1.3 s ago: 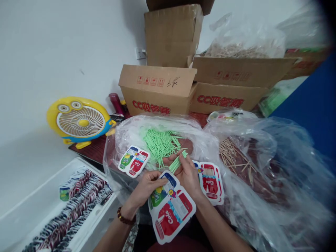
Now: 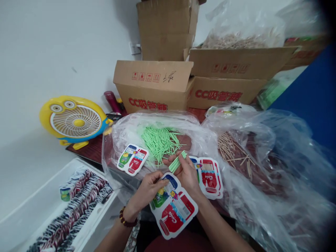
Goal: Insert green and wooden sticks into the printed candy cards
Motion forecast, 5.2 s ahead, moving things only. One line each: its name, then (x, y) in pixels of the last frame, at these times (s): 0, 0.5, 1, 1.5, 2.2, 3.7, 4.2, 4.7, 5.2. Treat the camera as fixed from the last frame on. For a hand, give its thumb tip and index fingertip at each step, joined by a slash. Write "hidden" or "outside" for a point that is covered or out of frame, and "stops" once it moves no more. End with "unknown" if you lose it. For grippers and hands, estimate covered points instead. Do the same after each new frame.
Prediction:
printed candy card: (173, 205) (175, 207) (178, 194) (173, 182) (182, 171) (176, 179) (159, 183) (167, 183) (177, 189)
bunch of green sticks: (177, 162) (182, 161) (178, 164) (164, 170) (171, 163) (167, 169) (150, 175) (157, 174) (167, 178)
single green stick: hidden hidden hidden hidden hidden hidden hidden (172, 139) (170, 150)
left hand: (169, 180)/(163, 186) (167, 177)/(164, 188) (168, 173)/(169, 177) (162, 163)/(165, 164) (175, 166)/(176, 161) (170, 176)/(172, 171) (154, 180)/(157, 176) (159, 179)/(162, 176) (169, 184)/(174, 178)
right hand: (181, 154)/(179, 154) (185, 152)/(183, 153) (176, 162)/(175, 161) (171, 169)/(163, 156) (188, 157)/(187, 162) (187, 156)/(189, 161) (177, 142)/(175, 144) (172, 140)/(170, 138) (171, 146)/(172, 143)

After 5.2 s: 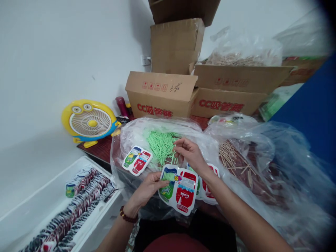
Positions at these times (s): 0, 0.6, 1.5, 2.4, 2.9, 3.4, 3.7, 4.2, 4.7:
printed candy card: (178, 188) (182, 189) (186, 191) (193, 199) (192, 201) (196, 204) stops
bunch of wooden sticks: hidden hidden hidden hidden hidden hidden (236, 159) (241, 158) (246, 154)
left hand: (171, 182)/(176, 178) (177, 181)/(180, 177) (192, 182)/(190, 181) (200, 192)/(196, 191) (197, 190)/(194, 190) (202, 192)/(198, 192) stops
right hand: (175, 148)/(175, 145) (177, 164)/(174, 169) (191, 176)/(195, 181) unknown

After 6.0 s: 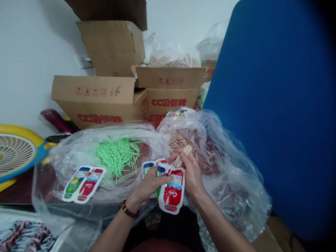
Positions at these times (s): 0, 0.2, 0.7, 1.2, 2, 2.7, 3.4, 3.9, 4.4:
printed candy card: (170, 188) (171, 188) (170, 183) (171, 177) (163, 172) (153, 173) (157, 172) (158, 170) (157, 175)
bunch of wooden sticks: (183, 155) (185, 157) (181, 158) (177, 169) (168, 163) (160, 163) (163, 160) (164, 160) (163, 163)
left hand: (174, 178)/(175, 171) (174, 178)/(175, 172) (174, 175)/(174, 172) (176, 169)/(174, 167) (164, 162)/(165, 163) (162, 166)/(163, 163) (161, 164)/(162, 162) (163, 165)/(163, 163) (162, 168)/(162, 167)
right hand: (181, 153)/(179, 152) (183, 156)/(182, 153) (177, 159)/(173, 158) (177, 155)/(170, 154) (169, 148)/(168, 151) (164, 160)/(162, 152) (162, 167)/(161, 160) (162, 167)/(165, 163) (170, 161)/(171, 158)

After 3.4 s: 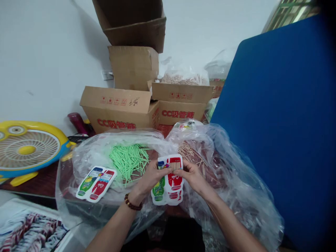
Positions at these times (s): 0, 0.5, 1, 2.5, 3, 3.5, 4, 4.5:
printed candy card: (169, 176) (170, 175) (169, 178) (166, 184) (157, 182) (162, 181) (164, 185) (164, 184)
bunch of wooden sticks: (175, 166) (176, 166) (176, 169) (171, 177) (159, 172) (166, 174) (172, 180) (173, 179)
left hand: (174, 170)/(173, 168) (175, 170)/(175, 169) (175, 173)/(174, 173) (172, 180)/(172, 176) (159, 174)/(159, 169) (163, 175)/(162, 171) (165, 183)/(163, 176) (161, 181)/(160, 176)
right hand: (174, 172)/(173, 166) (174, 173)/(176, 169) (182, 167)/(183, 165) (176, 153)/(177, 155) (186, 152)/(186, 154) (167, 177)/(164, 171) (168, 182)/(168, 178) (168, 183)/(169, 178)

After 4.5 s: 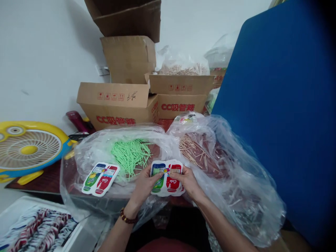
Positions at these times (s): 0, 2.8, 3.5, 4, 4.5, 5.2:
printed candy card: (101, 178) (103, 179) (98, 179) (91, 178) (89, 181) (92, 182)
bunch of green sticks: hidden (140, 142) (140, 148) (142, 149) (145, 149) (144, 145)
left hand: (163, 173)/(162, 168) (95, 172)/(92, 171) (93, 169)/(92, 169) (89, 171)/(89, 170) (85, 175)/(86, 174) (86, 176)/(88, 173)
right hand: (170, 175)/(171, 171) (137, 145)/(138, 149) (139, 153)/(138, 154) unknown

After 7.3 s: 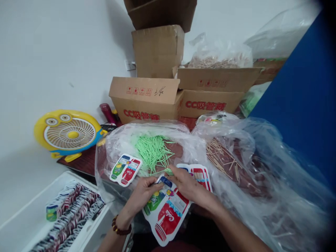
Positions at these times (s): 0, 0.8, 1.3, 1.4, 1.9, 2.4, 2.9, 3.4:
printed candy card: (166, 208) (188, 207) (189, 199) (188, 194) (190, 185) (193, 182) stops
bunch of green sticks: (169, 172) (196, 173) (186, 171) (180, 180) (182, 175) (184, 171) (186, 173) (184, 175)
left hand: (164, 185)/(163, 189) (180, 186)/(181, 187) (180, 177)/(180, 177) (180, 176)/(180, 176) (182, 172)/(183, 171) (189, 177)/(188, 175) (193, 183)/(191, 177) (191, 182)/(190, 178)
right hand: (167, 175)/(169, 179) (194, 169)/(192, 168) (189, 177)/(179, 162) (190, 182)/(180, 163) (191, 171)/(188, 172) (196, 169)/(192, 167) (196, 172)/(196, 172) (197, 172)/(198, 174)

